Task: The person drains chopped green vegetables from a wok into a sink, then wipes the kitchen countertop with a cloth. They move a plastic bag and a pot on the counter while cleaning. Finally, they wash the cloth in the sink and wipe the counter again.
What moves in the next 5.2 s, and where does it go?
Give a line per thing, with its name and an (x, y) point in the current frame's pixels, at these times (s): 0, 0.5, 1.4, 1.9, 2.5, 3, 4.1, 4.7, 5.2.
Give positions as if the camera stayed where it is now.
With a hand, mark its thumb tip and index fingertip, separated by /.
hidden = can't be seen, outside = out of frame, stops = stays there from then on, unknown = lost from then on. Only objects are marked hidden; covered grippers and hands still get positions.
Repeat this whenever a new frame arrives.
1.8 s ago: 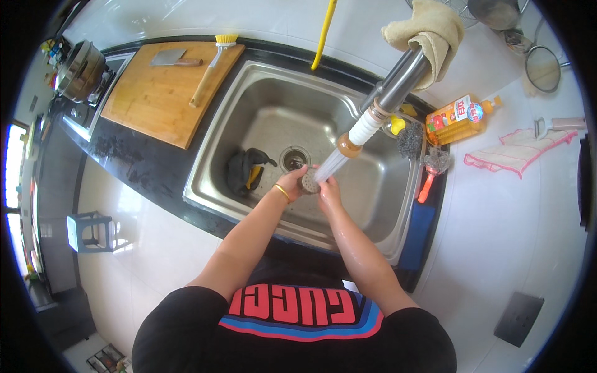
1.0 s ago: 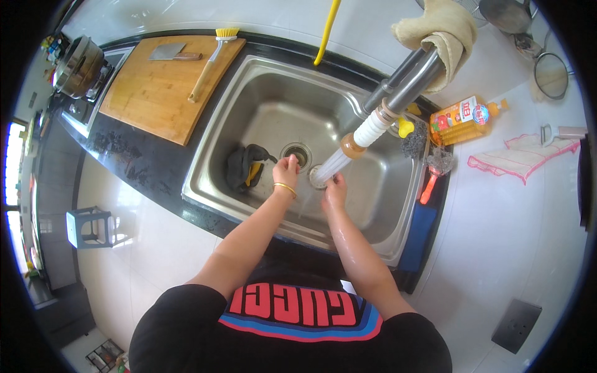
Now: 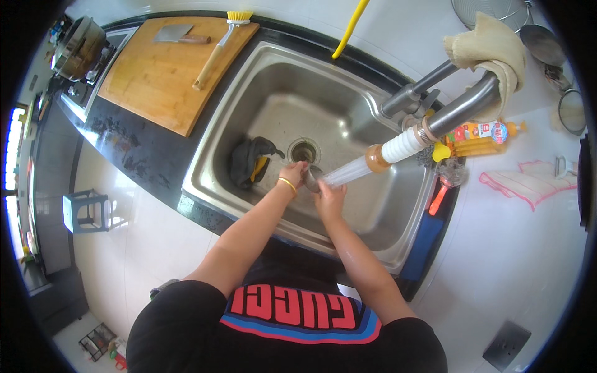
round metal sink strainer: (313, 178) (313, 177) (340, 170) (340, 170) (340, 170) (344, 172) (299, 162) (297, 162) (304, 154)
swivel faucet with white ribbed nozzle: (418, 137) (418, 137) (421, 144) (372, 77) (369, 71) (390, 96) stops
left hand: (302, 158)/(308, 165) (304, 160)/(315, 163) (246, 182)/(242, 175) (244, 189)/(247, 176) (243, 187)/(247, 177) stops
right hand: (315, 193)/(316, 179) (319, 193)/(314, 187) (395, 174)/(390, 149) (326, 111)/(349, 82) (337, 115)/(349, 90) (345, 169)/(355, 159) (312, 168)/(311, 161) (301, 175)/(301, 170) (301, 155)/(302, 151)

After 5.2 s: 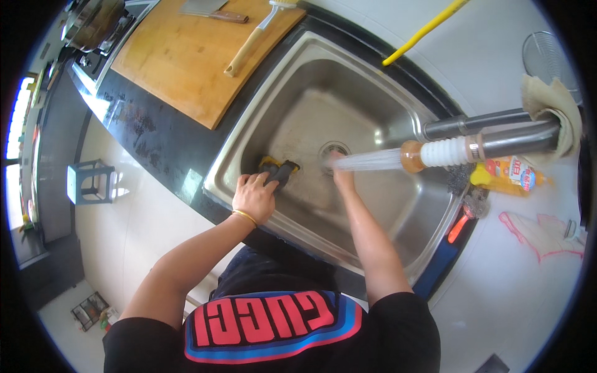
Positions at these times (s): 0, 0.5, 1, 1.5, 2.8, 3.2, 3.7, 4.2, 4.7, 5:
yellow and gray cleaning cloth: (276, 172) (320, 170) (364, 197) (353, 194) (359, 174) (335, 198) (324, 201) (329, 188) stops
swivel faucet with white ribbed nozzle: (465, 148) (459, 148) (473, 190) stops
left hand: (270, 191)/(276, 184) (318, 161)/(326, 158) (361, 178)/(368, 176) (347, 175)/(359, 182) (316, 132)/(320, 128) (302, 171)/(297, 166) (283, 196)/(283, 178) (311, 183)/(311, 177) (331, 169)/(331, 171) (337, 160)/(339, 171)
right hand: (330, 158)/(331, 152) (445, 177)/(415, 132) (408, 194)/(405, 186) (345, 181)/(357, 187) (401, 182)/(399, 187) (377, 215)/(379, 207) (355, 220)/(362, 202) (348, 198)/(350, 187) (341, 175)/(339, 179) (342, 176)/(341, 181)

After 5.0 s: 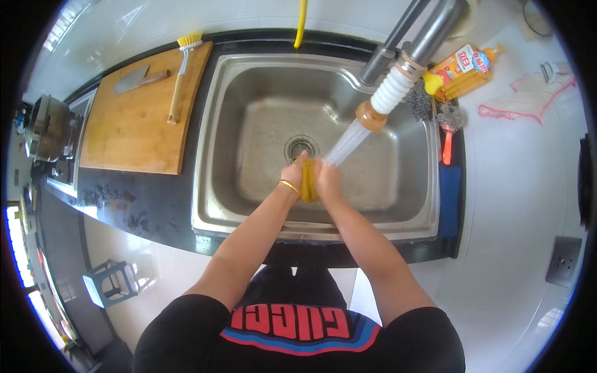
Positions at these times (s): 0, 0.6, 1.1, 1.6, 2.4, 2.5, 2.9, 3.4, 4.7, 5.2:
yellow and gray cleaning cloth: (308, 180) (311, 162) (315, 175) (314, 156) (305, 153) (310, 154) (317, 174) (308, 161) (325, 176) (324, 179)
left hand: (301, 150)/(310, 160) (292, 138)/(296, 139) (319, 152)/(314, 155) (290, 136)/(321, 137) (294, 138)/(309, 135) (306, 141)/(316, 140) (316, 147)/(321, 152) (300, 139)/(318, 145) (317, 161)/(327, 159) (317, 143)/(332, 147)
right hand: (313, 162)/(316, 167) (312, 156)/(317, 149) (320, 156)/(325, 151) (330, 143)/(323, 138) (300, 163)/(308, 159) (305, 159)/(312, 157) (327, 152)/(324, 151) (302, 159)/(310, 147) (346, 156)/(340, 153) (342, 150)/(320, 153)

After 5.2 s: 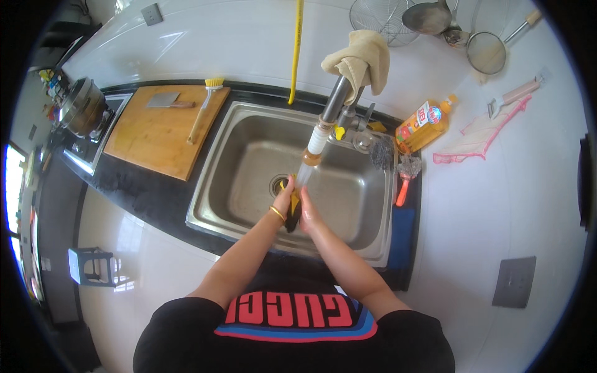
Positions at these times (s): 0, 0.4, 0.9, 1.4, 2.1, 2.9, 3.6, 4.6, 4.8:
yellow and gray cleaning cloth: (293, 207) (281, 199) (296, 195) (297, 189) (277, 199) (290, 195) (281, 204) (282, 215) (280, 211)
left hand: (290, 179)/(303, 184) (289, 192)/(290, 189) (287, 190)/(296, 186) (276, 185)/(277, 187) (266, 188)/(276, 182) (286, 184)/(284, 175) (283, 222)/(290, 197) (279, 225)/(281, 203) (277, 215)/(276, 197)
right hand: (309, 186)/(293, 187) (323, 172)/(300, 182) (369, 105)/(365, 107) (308, 188)/(310, 179) (295, 190)/(283, 187) (300, 176)/(293, 180) (277, 187)/(279, 184) (290, 212)/(285, 201) (288, 210)/(285, 200)

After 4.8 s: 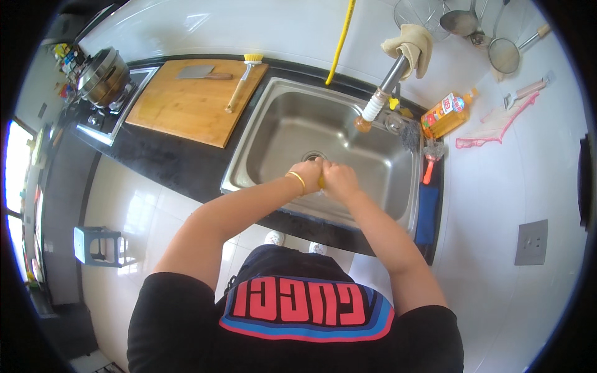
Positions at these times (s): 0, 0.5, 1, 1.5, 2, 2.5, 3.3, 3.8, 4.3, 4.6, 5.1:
yellow and gray cleaning cloth: (321, 180) (316, 177) (302, 184) (273, 203) (226, 185) (213, 180) (258, 209) (395, 248) (338, 234) (261, 208) (211, 186)
left hand: (318, 184)/(317, 167) (314, 194)/(307, 163) (262, 166)/(273, 169) (230, 179)/(234, 172) (184, 175)/(179, 167) (221, 198)/(217, 177) (247, 231)/(257, 210) (380, 259)/(396, 247) (326, 255)/(335, 236) (259, 229)/(258, 209) (205, 202)/(205, 184)
right hand: (329, 179)/(327, 169) (324, 184)/(321, 173) (333, 173)/(310, 165) (308, 222)/(302, 212) (274, 189)/(272, 191) (238, 180)/(247, 171) (266, 236)/(262, 210) (389, 268)/(401, 247) (331, 260)/(340, 229) (261, 231)/(261, 203) (209, 207)/(209, 178)

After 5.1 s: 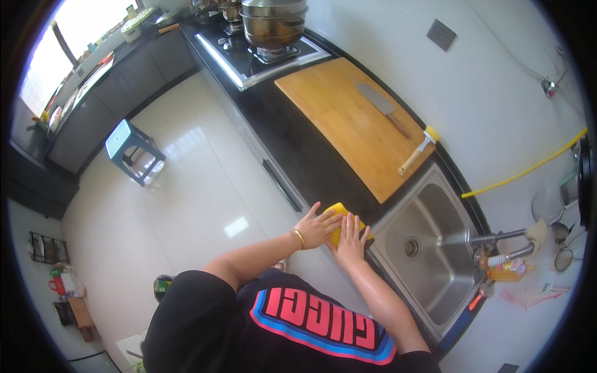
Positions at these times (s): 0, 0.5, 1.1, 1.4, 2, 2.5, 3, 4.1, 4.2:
yellow and gray cleaning cloth: (345, 226) (337, 185) (312, 176) (292, 162) (288, 166) (303, 147) (326, 176) stops
left hand: (330, 235)/(342, 220) (332, 191)/(342, 178) (288, 237)/(290, 220) (277, 252)/(272, 238) (230, 242)/(221, 229) (171, 237)/(165, 226) (234, 186)/(238, 166) (262, 186)/(261, 168) (249, 188)/(247, 172)
right hand: (329, 240)/(347, 216) (334, 201)/(346, 181) (307, 188)/(309, 162) (292, 175)/(286, 155) (291, 179)/(276, 161) (302, 159)/(302, 139) (324, 198)/(332, 178) (319, 191)/(333, 172) (311, 191)/(323, 171)

